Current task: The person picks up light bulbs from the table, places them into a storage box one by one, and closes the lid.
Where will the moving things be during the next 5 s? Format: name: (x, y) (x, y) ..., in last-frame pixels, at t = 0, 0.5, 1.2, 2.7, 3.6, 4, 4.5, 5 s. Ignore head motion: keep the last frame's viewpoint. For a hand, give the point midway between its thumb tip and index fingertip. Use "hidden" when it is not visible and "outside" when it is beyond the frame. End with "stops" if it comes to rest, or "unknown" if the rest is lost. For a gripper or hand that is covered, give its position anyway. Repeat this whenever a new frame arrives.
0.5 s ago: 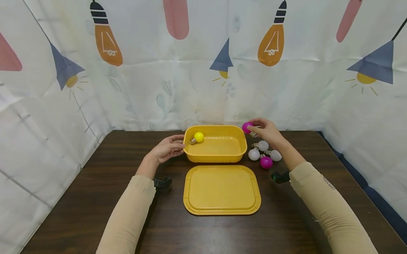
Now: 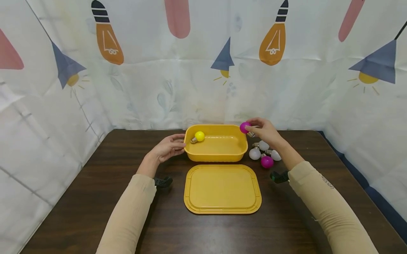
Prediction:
magenta light bulb: (245, 128) (243, 128) (239, 130) (230, 132) (223, 135) (221, 136) (218, 137) (215, 138)
right hand: (241, 124) (238, 125) (234, 126) (224, 131) (217, 134) (215, 134) (212, 135) (208, 136)

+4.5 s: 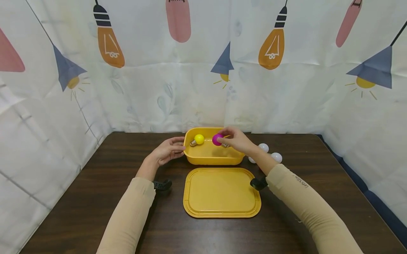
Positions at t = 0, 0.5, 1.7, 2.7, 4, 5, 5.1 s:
magenta light bulb: (218, 140) (214, 141) (209, 142) (203, 143) (199, 143) (196, 146) (196, 147)
right hand: (212, 138) (208, 139) (202, 140) (196, 141) (192, 140) (189, 145) (188, 146)

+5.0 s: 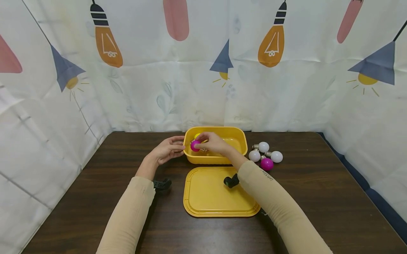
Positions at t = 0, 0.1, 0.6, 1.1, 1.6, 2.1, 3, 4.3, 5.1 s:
right hand: (189, 145) (188, 145) (186, 147) (185, 149) (185, 150) (186, 148) (192, 144) (204, 142) (214, 139)

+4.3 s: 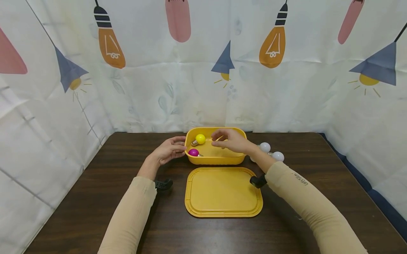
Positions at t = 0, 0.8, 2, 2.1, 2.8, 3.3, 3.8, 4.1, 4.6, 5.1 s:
right hand: (205, 142) (216, 139) (230, 139) (232, 139) (241, 139) (248, 138) (254, 137) (257, 136) (262, 136) (264, 137)

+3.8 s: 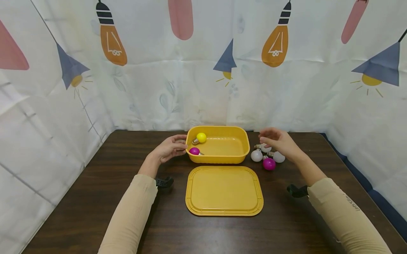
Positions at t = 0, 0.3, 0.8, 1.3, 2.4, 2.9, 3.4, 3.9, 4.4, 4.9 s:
right hand: (255, 137) (259, 136) (263, 135) (265, 136) (265, 140) (263, 142) (262, 142) stops

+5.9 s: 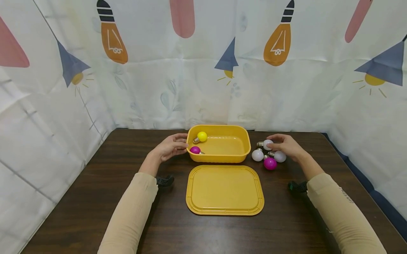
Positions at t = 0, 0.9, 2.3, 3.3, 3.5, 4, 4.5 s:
white light bulb: (267, 145) (268, 142) (263, 139) (261, 135) (261, 135) (259, 134) (257, 134)
right hand: (262, 143) (263, 140) (258, 137) (257, 134) (256, 133) (254, 132) (252, 131)

